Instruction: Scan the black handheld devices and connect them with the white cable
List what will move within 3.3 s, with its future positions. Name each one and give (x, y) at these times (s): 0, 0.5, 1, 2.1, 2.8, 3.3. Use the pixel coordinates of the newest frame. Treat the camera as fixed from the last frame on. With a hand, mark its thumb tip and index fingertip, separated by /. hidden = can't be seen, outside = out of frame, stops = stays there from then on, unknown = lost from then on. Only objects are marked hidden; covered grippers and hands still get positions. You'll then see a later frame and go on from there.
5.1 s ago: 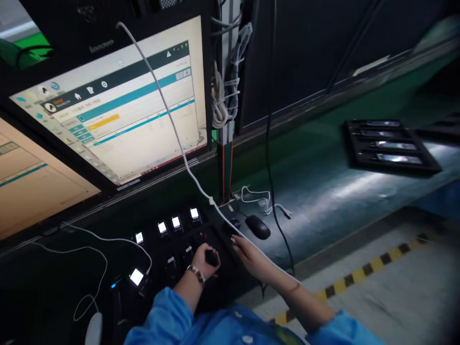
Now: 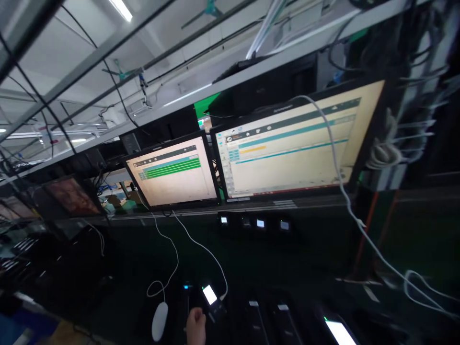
white cable: (198, 244) (198, 245) (198, 247) (207, 232) (207, 240) (207, 241)
black scanner with blue light: (188, 295) (187, 292) (187, 289) (243, 299) (244, 303) (247, 304)

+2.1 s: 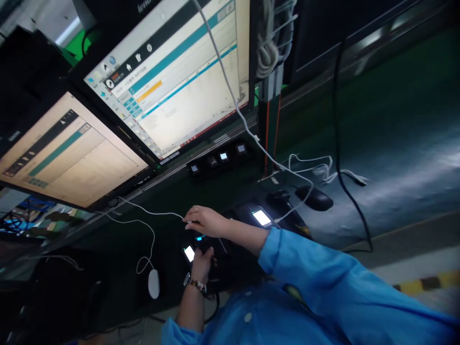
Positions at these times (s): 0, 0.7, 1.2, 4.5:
black scanner with blue light: (202, 243) (203, 246) (206, 244) (172, 260)
left hand: (215, 247)/(210, 250) (215, 251)/(211, 253) (214, 251)/(212, 249) (195, 268)/(200, 256)

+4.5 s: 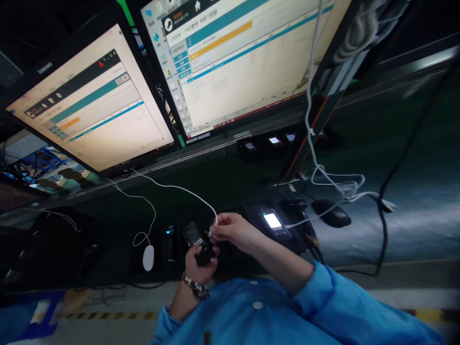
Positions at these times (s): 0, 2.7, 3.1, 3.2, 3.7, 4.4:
black barcode scanner gun: (296, 211) (296, 211) (295, 204) (296, 204) (296, 229) (300, 206)
black handheld device: (203, 250) (205, 219) stops
left hand: (201, 248)/(207, 238) (248, 228)/(240, 222) unknown

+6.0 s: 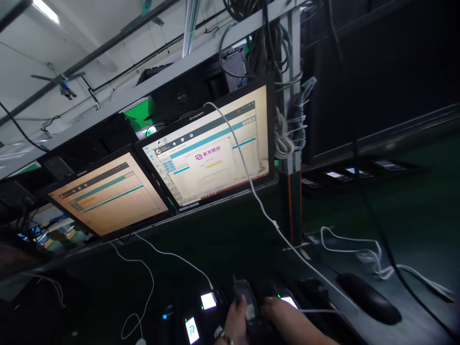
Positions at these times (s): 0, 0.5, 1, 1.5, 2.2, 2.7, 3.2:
white cable: (275, 225) (286, 214) (301, 206) (301, 206) (301, 206) (301, 206) (308, 214)
black barcode scanner gun: (315, 292) (315, 292) (317, 289) (275, 311) (290, 318) (316, 285) (325, 289)
black handheld device: (246, 301) (252, 308) (233, 308) (215, 328) (209, 327) (237, 317) (243, 322)
left hand: (243, 294)/(249, 296) (244, 298)/(249, 303) (234, 302)/(232, 301) (215, 304)/(241, 312) (218, 314)/(245, 319) (233, 305)/(242, 309) (241, 313)/(249, 314)
right hand: (273, 319)/(267, 328) (281, 308)/(277, 323) (331, 307)/(336, 313) (272, 330)/(258, 312) (279, 335)/(265, 319) (324, 298)/(332, 301) (265, 323)/(263, 336)

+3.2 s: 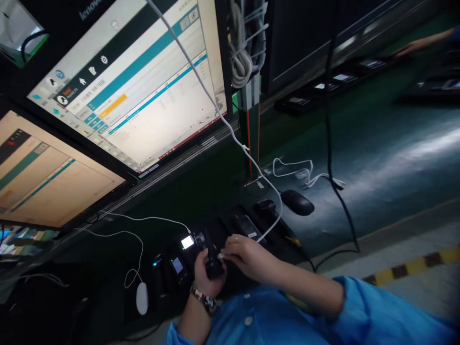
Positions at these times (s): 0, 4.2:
white cable: (245, 149) (205, 147)
black handheld device: (188, 242) (193, 266)
black handheld device: (209, 255) (191, 189)
left hand: (208, 249)/(213, 248) (206, 269)/(200, 261)
right hand: (224, 252)/(223, 261) (163, 231)/(172, 232)

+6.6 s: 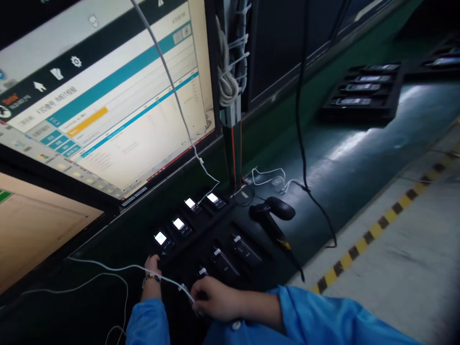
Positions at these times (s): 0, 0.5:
black slotted tray: (188, 222) (188, 234)
left hand: (156, 250)/(158, 253) (158, 276)/(155, 273)

